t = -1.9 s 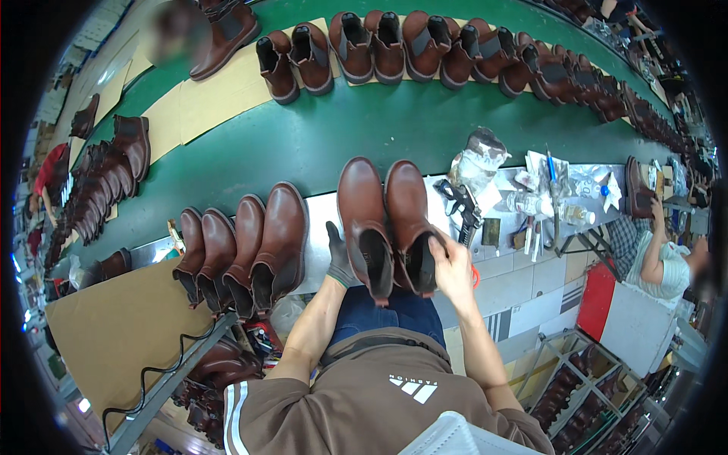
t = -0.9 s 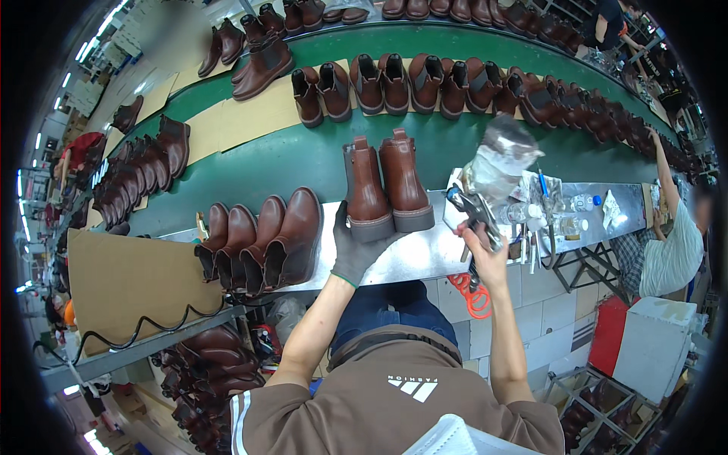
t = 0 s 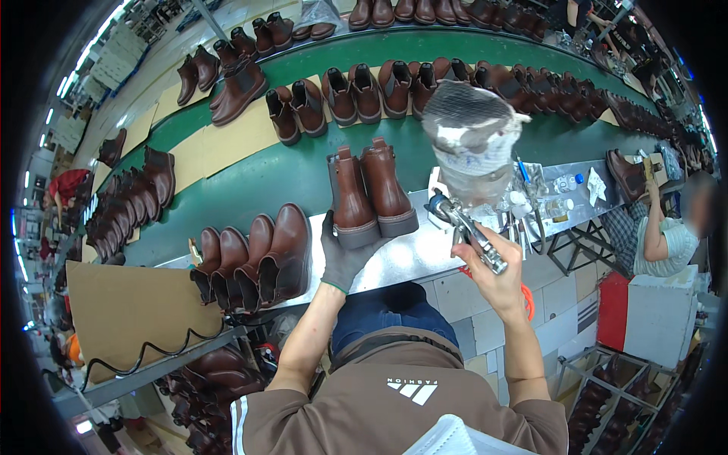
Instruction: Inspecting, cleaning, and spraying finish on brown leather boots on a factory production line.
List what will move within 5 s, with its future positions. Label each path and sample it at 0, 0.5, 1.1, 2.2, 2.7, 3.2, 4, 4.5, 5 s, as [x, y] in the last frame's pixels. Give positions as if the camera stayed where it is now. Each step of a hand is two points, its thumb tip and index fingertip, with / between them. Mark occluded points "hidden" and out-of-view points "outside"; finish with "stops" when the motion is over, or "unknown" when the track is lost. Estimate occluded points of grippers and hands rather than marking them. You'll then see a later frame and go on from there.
brown leather ankle boot: [351, 199] [343, 213] [333, 238] [150, 230] [140, 241] [144, 242] [157, 207] [281, 252] [300, 278]
brown leather ankle boot: [388, 190] [384, 203] [363, 223] stops
spray gun with plastic-wrapped cup: [466, 188] [457, 190] [425, 209] [383, 208] stops
thin pointed stick tool: hidden hidden [455, 238] [522, 223] [487, 172] [473, 177] [470, 182] [323, 233] [323, 269]
left hand: [334, 209]/[368, 197] [330, 217]/[358, 205] [349, 281]/[319, 257] [146, 252]/[147, 243] [142, 266]/[141, 255] [145, 263]/[143, 257] [146, 230]/[149, 229] [252, 235]/[266, 247] [293, 270]/[291, 267]
right hand: [456, 254]/[465, 227] [435, 255]/[442, 229] [413, 237]/[416, 237] [524, 226]/[516, 234] [496, 184]/[489, 196] [483, 189]/[475, 194] [472, 193]/[469, 185] [333, 238]/[328, 231] [311, 283]/[321, 280]

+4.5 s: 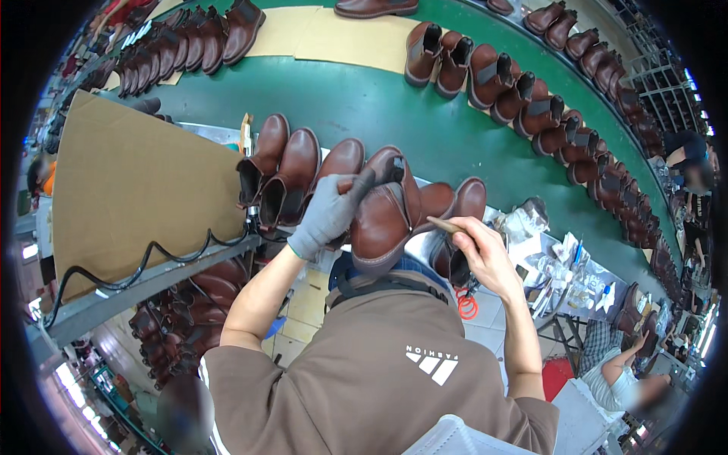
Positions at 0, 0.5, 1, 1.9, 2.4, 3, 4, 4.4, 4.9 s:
brown leather ankle boot: [387, 210] [381, 242] [379, 246] [380, 248] [381, 248] [381, 248] [383, 250] stops
thin pointed stick tool: [457, 231] [426, 258] [425, 259] [427, 259] [439, 261] [436, 258] [427, 266] [432, 265] [436, 264]
left hand: [367, 174]/[367, 192] [382, 231]/[374, 222] [381, 226]/[368, 235] [386, 228]/[371, 232] [387, 228]/[372, 231] [386, 229]/[372, 231] [390, 228]/[375, 232] stops
right hand: [457, 237]/[452, 225] [403, 261]/[408, 260] [391, 263]/[403, 261] [397, 264]/[408, 261] [407, 267]/[418, 262] [410, 259]/[417, 256] [401, 266]/[411, 266] [404, 266]/[412, 266] [407, 267]/[415, 266]

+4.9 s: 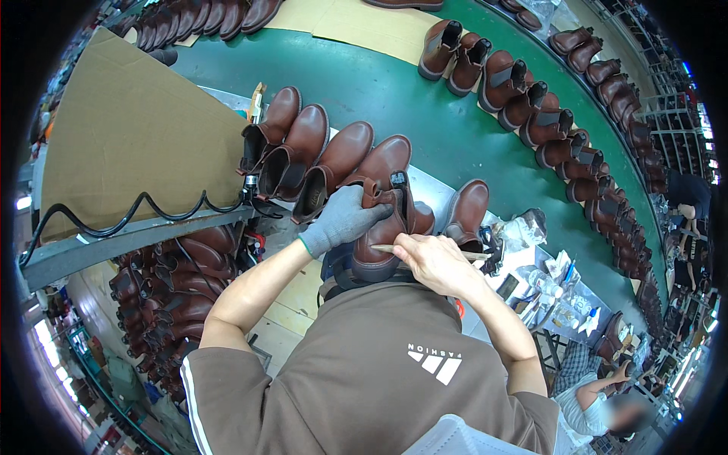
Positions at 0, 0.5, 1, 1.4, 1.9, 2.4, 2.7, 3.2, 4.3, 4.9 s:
brown leather ankle boot: [380, 231] [380, 228] [444, 179] [451, 189] [436, 178] [436, 181] [437, 182] [436, 182] [441, 169] [423, 196]
thin pointed stick tool: [429, 251] [444, 244] [515, 196] [534, 218] [497, 208] [499, 210] [497, 204] [494, 203] [549, 248] [534, 283]
left hand: [388, 209]/[372, 209] [386, 203]/[368, 207] [451, 120]/[426, 100] [470, 153]/[461, 157] [431, 155]/[448, 167] [430, 162]/[445, 173] [434, 163]/[448, 173] [428, 161]/[442, 172] [454, 167]/[447, 168] [397, 273]/[418, 245]
right hand: [398, 252]/[406, 252] [417, 238]/[420, 237] [469, 208]/[480, 180] [490, 211]/[492, 179] [466, 202]/[459, 211] [463, 209]/[465, 219] [465, 202]/[464, 212] [463, 204]/[464, 215] [525, 242]/[514, 243] [519, 269]/[528, 265]

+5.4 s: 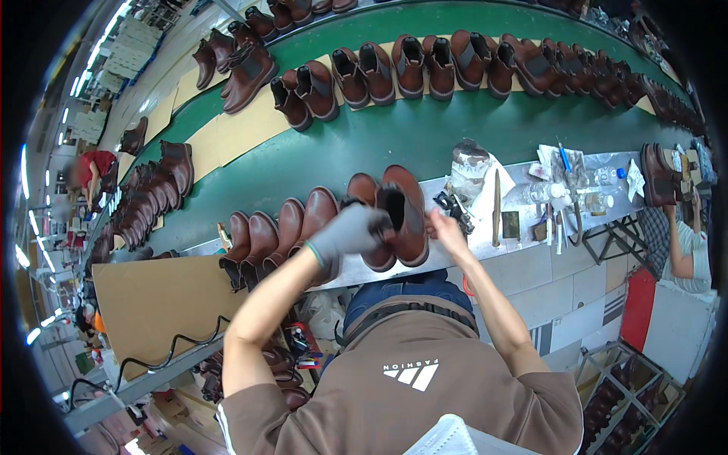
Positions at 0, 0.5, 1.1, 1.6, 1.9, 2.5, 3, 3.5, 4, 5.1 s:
brown leather ankle boot: [367, 218] [372, 214] [375, 208] [398, 201] [407, 181] [370, 216] stops
brown leather ankle boot: [404, 214] [393, 179] [424, 170] [449, 181] [444, 188] [424, 219] [429, 219] [432, 215] [421, 197] [439, 217]
spray gun with plastic-wrapped cup: [460, 193] [460, 193] [460, 193] [460, 193] [460, 193] [460, 193] [476, 204] [518, 203] [446, 254] [493, 251]
left hand: [382, 240]/[390, 231] [346, 185]/[357, 175] [345, 234]/[345, 227] [374, 204]/[387, 203] [402, 185]/[400, 187] [359, 207]/[345, 198] [415, 271]/[404, 254] [429, 259]/[428, 255] [407, 265]/[408, 248] [404, 260]/[410, 253]
right hand: [433, 211]/[425, 218] [444, 189]/[414, 183] [453, 224]/[460, 178] [471, 231]/[481, 188] [472, 238]/[480, 194] [456, 257]/[465, 229] [463, 233]/[467, 225] [498, 246]/[497, 234] [444, 304]/[450, 284] [475, 287]/[479, 297]

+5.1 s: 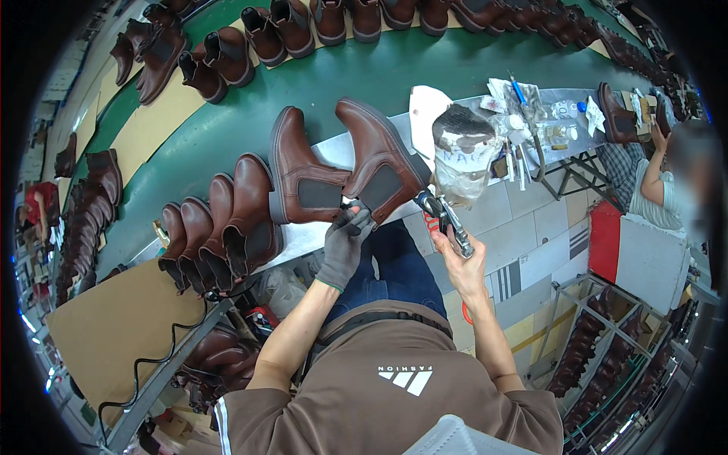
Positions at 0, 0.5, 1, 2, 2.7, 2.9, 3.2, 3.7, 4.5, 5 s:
brown leather ankle boot: [381, 163] [383, 165] [363, 158] stops
spray gun with plastic-wrapped cup: [452, 191] [453, 215] [426, 232] [392, 213] [442, 153] [368, 173] [321, 180] [317, 178] [431, 150] [436, 97]
left hand: [351, 218]/[356, 208] [350, 217]/[355, 210] [336, 221]/[340, 215] [324, 224]/[330, 219] [277, 234]/[265, 217] [283, 239]/[274, 223] [290, 245]/[280, 228] [291, 241]/[281, 227] [273, 207]/[259, 193] [274, 156]/[275, 157]
right hand: [436, 236]/[443, 246] [437, 256]/[441, 265] [420, 274]/[427, 273] [408, 263]/[414, 244] [443, 194]/[448, 205] [394, 223]/[399, 219] [355, 221]/[358, 202] [361, 216]/[371, 212] [437, 204]/[448, 203] [419, 143]/[444, 119]

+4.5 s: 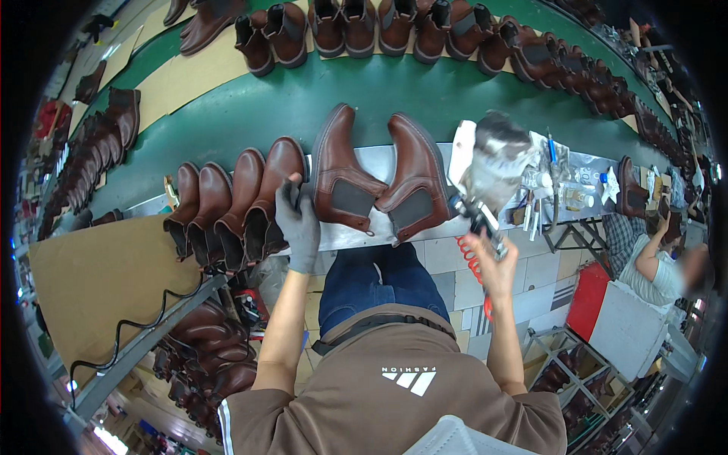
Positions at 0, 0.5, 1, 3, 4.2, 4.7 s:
brown leather ankle boot: [342, 176] [335, 180] [335, 167] [355, 159] [335, 145] [319, 139]
brown leather ankle boot: [415, 182] [415, 182] [456, 160] [415, 166] [393, 129] [382, 131]
spray gun with plastic-wrapped cup: [487, 196] [501, 147] [501, 147] [501, 147] [501, 147] [495, 154]
left hand: [303, 198]/[292, 180] [312, 146]/[310, 146] [319, 150]/[334, 152] [369, 189]/[374, 165] [329, 137]/[348, 127] [333, 145]/[340, 133]
right hand: [462, 238]/[471, 239] [459, 177]/[486, 160] [459, 150]/[442, 149] [442, 146]/[437, 124] [481, 194]/[496, 177] [457, 188]/[466, 182]

